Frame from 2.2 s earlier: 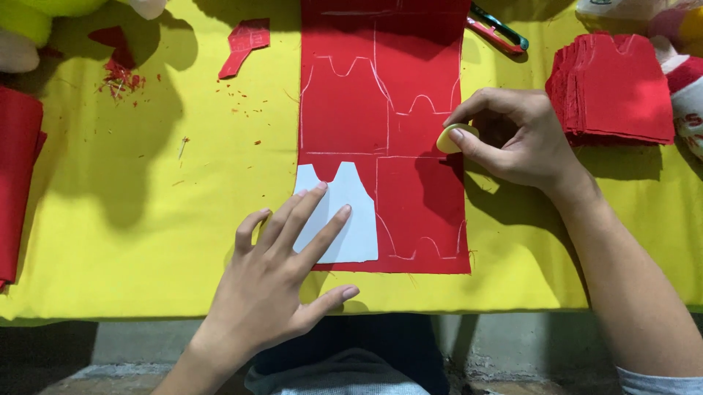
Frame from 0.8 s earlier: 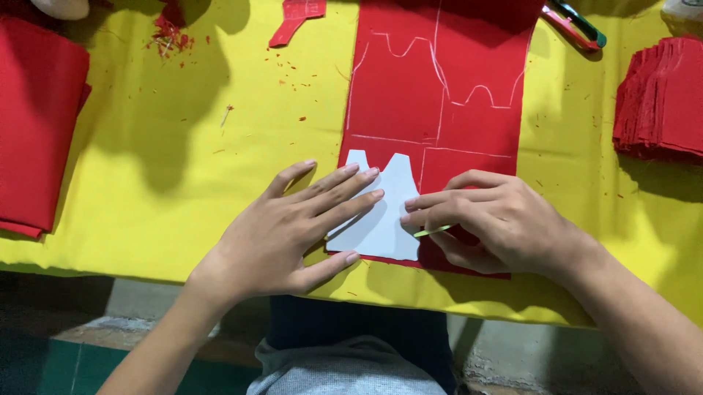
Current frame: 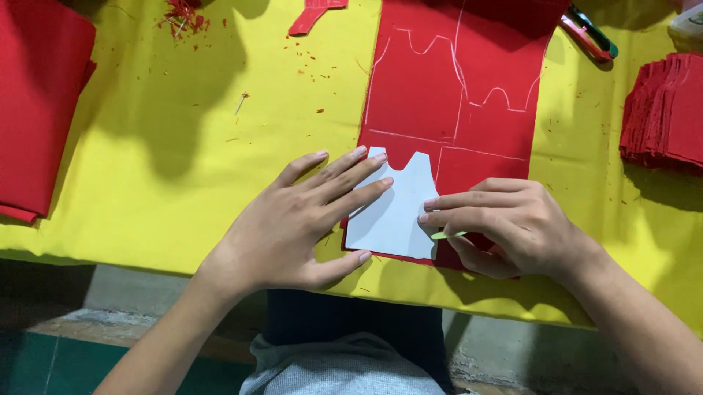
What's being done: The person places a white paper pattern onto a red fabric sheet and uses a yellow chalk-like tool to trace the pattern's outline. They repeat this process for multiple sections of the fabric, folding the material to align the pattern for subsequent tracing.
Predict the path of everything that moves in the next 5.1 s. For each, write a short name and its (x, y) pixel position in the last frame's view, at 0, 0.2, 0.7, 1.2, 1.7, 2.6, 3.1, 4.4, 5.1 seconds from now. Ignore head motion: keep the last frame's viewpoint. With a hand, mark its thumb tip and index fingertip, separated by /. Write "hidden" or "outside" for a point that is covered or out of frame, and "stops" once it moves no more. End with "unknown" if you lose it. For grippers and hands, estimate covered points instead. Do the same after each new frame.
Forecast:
white vest-shaped paper pattern: (393, 208) (393, 208) (396, 207) (397, 205) (433, 187) (437, 186) (397, 201) (389, 209) (391, 204)
yellow tailor's chalk disc: (448, 234) (445, 237) (489, 186) (472, 200) (492, 179) (480, 185) (483, 184) (497, 158) (493, 164)
left hand: (371, 256)/(393, 181) (372, 249)/(390, 179) (375, 245)/(390, 184) (375, 246)/(393, 185) (377, 254)/(361, 157) (391, 241)/(389, 158) (355, 242)/(376, 195) (383, 254)/(401, 204) (387, 253)/(400, 195)
right hand: (446, 235)/(428, 220) (445, 234)/(428, 222) (504, 179)/(507, 177) (473, 197)/(477, 197) (495, 178)/(495, 173) (466, 204)/(467, 171) (478, 205)/(474, 172) (482, 169)/(487, 146) (478, 174)/(481, 151)

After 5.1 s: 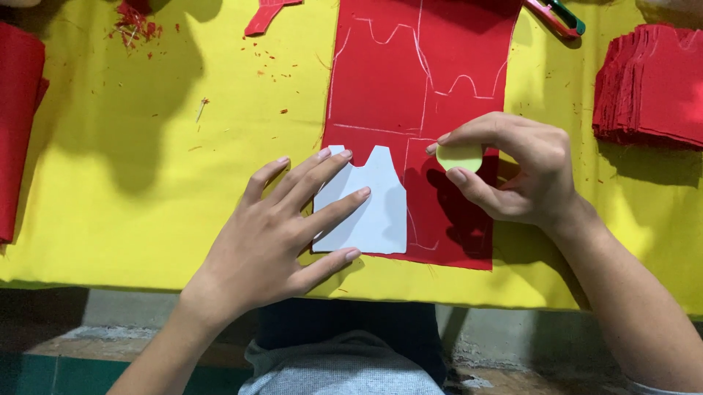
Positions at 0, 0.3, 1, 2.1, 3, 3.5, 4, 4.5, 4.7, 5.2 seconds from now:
white vest-shaped paper pattern: (360, 204) (357, 204) (356, 204) (360, 209) (379, 196) (370, 178) (367, 163) (329, 45) (311, 27) (289, 87)
yellow tailor's chalk disc: (459, 156) (456, 155) (449, 159) (448, 161) (493, 105) (460, 123) (472, 110) (518, 75) (535, 63) (549, 56)
left hand: (359, 254)/(368, 194) (360, 250)/(367, 195) (357, 249)/(362, 195) (355, 244)/(353, 179) (374, 253)/(417, 156) (352, 246)/(401, 130) (364, 219)/(385, 140) (286, 60)/(280, 19) (267, 46)/(238, 1) (242, 27)/(255, 33)
right hand: (445, 167)/(447, 143) (441, 167)/(444, 144) (436, 176)/(435, 146) (436, 179)/(435, 150) (486, 108)/(487, 87) (436, 163)/(454, 107) (451, 136)/(462, 91) (497, 89)/(511, 57) (516, 74)/(530, 45) (549, 55)/(552, 29)

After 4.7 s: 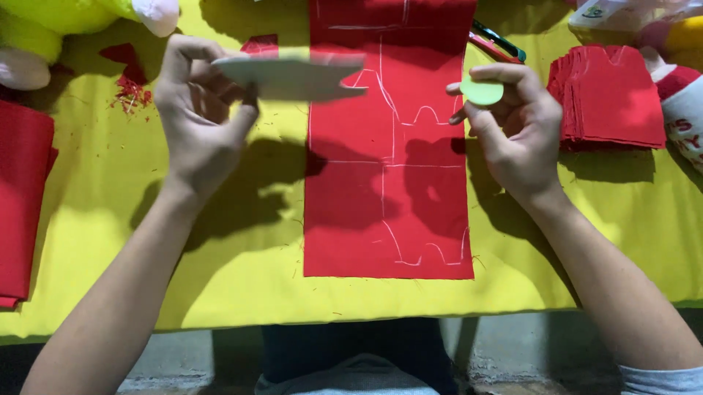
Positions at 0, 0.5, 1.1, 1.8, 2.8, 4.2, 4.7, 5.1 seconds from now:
white vest-shaped paper pattern: (288, 79) (274, 130) (256, 162) (249, 173) stops
yellow tailor's chalk disc: (481, 91) (492, 82) (469, 90) (356, 199) (443, 120) (429, 126) (513, 90) (514, 84)
left hand: (250, 100)/(222, 69) (227, 86)/(239, 91) (269, 139)/(275, 126) (332, 238)/(358, 137) (354, 242)/(380, 131) (375, 210)/(388, 140) (363, 167)/(357, 116) (338, 128)/(329, 83)
right hand: (467, 101)/(474, 77) (493, 82)/(491, 61) (470, 92)/(474, 90) (353, 205)/(354, 192) (447, 129)/(450, 119) (423, 132)/(433, 125) (513, 92)/(522, 66) (443, 116)/(463, 90)

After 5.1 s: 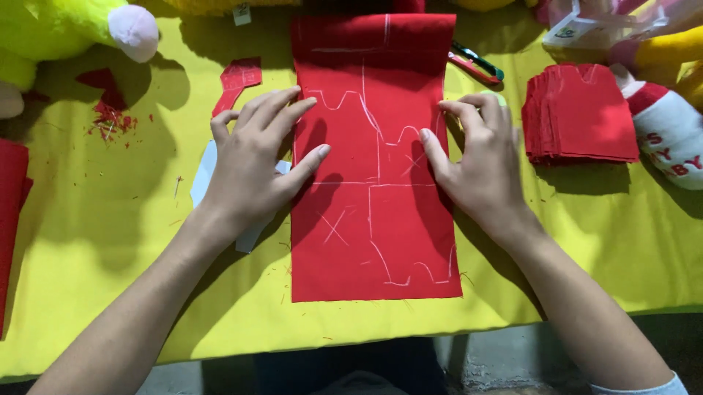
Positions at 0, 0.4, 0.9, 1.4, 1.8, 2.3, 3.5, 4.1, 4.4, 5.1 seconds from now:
yellow tailor's chalk disc: (493, 102) (493, 102) (493, 102) (493, 102) (493, 102) (493, 102) (493, 102) (474, 113) (446, 112) (426, 115)
red fabric strip with chalk outlines: (373, 154) (373, 154) (378, 154) (373, 164) (372, 174) (371, 179) stops
left hand: (322, 148)/(311, 103) (303, 134)/(281, 81) (301, 123)/(275, 68) (310, 169)/(318, 125) (301, 154)/(318, 119) (304, 154)/(275, 50) (314, 180)/(317, 125) (371, 173)/(397, 122) (377, 181)/(397, 132) (374, 184)/(389, 132)
right hand: (425, 133)/(444, 107) (432, 119)/(450, 104) (451, 114)/(432, 78) (448, 115)/(425, 87) (434, 151)/(418, 122) (444, 136)/(425, 111) (474, 129)/(475, 110) (461, 120)/(482, 85) (437, 118)/(447, 109) (427, 114)/(424, 100)

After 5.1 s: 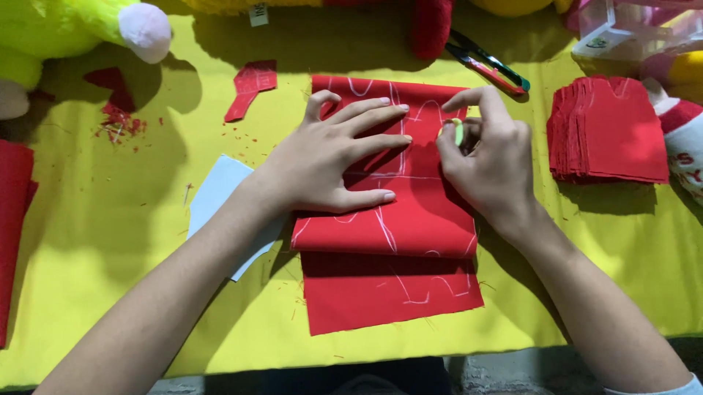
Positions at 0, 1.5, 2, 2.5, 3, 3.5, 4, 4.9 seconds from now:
yellow tailor's chalk disc: (454, 132) (364, 175) (345, 191) (345, 186) (418, 130) (499, 66) (531, 51) (480, 69)
red fabric strip with chalk outlines: (388, 200) (388, 200) (388, 200) (388, 200) (390, 193) (388, 202) (390, 177) (380, 132)
left hand: (393, 199)/(410, 144) (335, 221)/(362, 119) (335, 211)/(364, 120) (337, 224)/(363, 121) (339, 120)/(315, 75) (337, 143)/(343, 64) (343, 99)/(355, 52) (338, 121)/(327, 34)
right hand: (451, 127)/(449, 112) (359, 175)/(358, 159) (341, 189)/(348, 174) (347, 186)/(355, 175) (467, 94)/(476, 90) (454, 102)/(496, 55) (490, 86)/(537, 44) (447, 122)/(476, 59)

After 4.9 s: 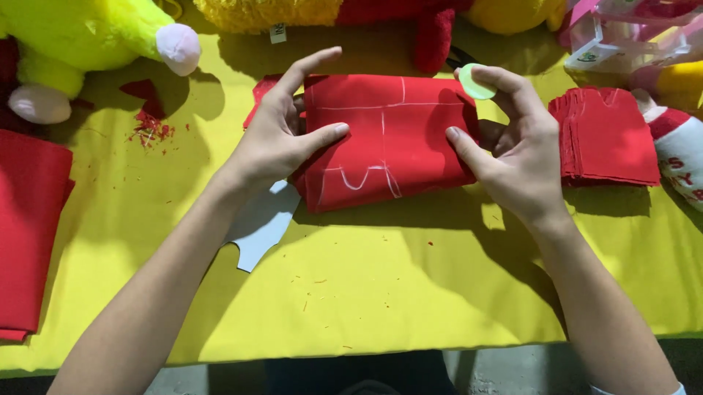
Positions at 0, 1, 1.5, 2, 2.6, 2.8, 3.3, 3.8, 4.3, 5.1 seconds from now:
yellow tailor's chalk disc: (477, 81) (491, 68) (398, 145) (426, 137) (414, 130) (404, 134) (489, 91) (489, 59) (484, 77) (434, 107)
red fabric strip with chalk outlines: (388, 138) (389, 125) (397, 141) (400, 149) (396, 149) (400, 149) (399, 138) (391, 151) (372, 117) (376, 143)
left hand: (350, 128)/(341, 51) (347, 133)/(336, 41) (379, 165)/(373, 65) (389, 177)/(387, 85) (386, 183)/(388, 87) (384, 182)/(386, 87) (353, 161)/(344, 45) (305, 70)/(292, 22) (339, 99)/outside (355, 124)/(359, 99)
right hand: (449, 129)/(474, 73) (450, 119)/(489, 60) (417, 147)/(406, 145) (432, 134)/(439, 123) (419, 138)/(430, 116) (415, 142)/(408, 127) (504, 91)/(493, 84) (452, 119)/(498, 52) (452, 142)/(503, 84) (430, 147)/(436, 104)

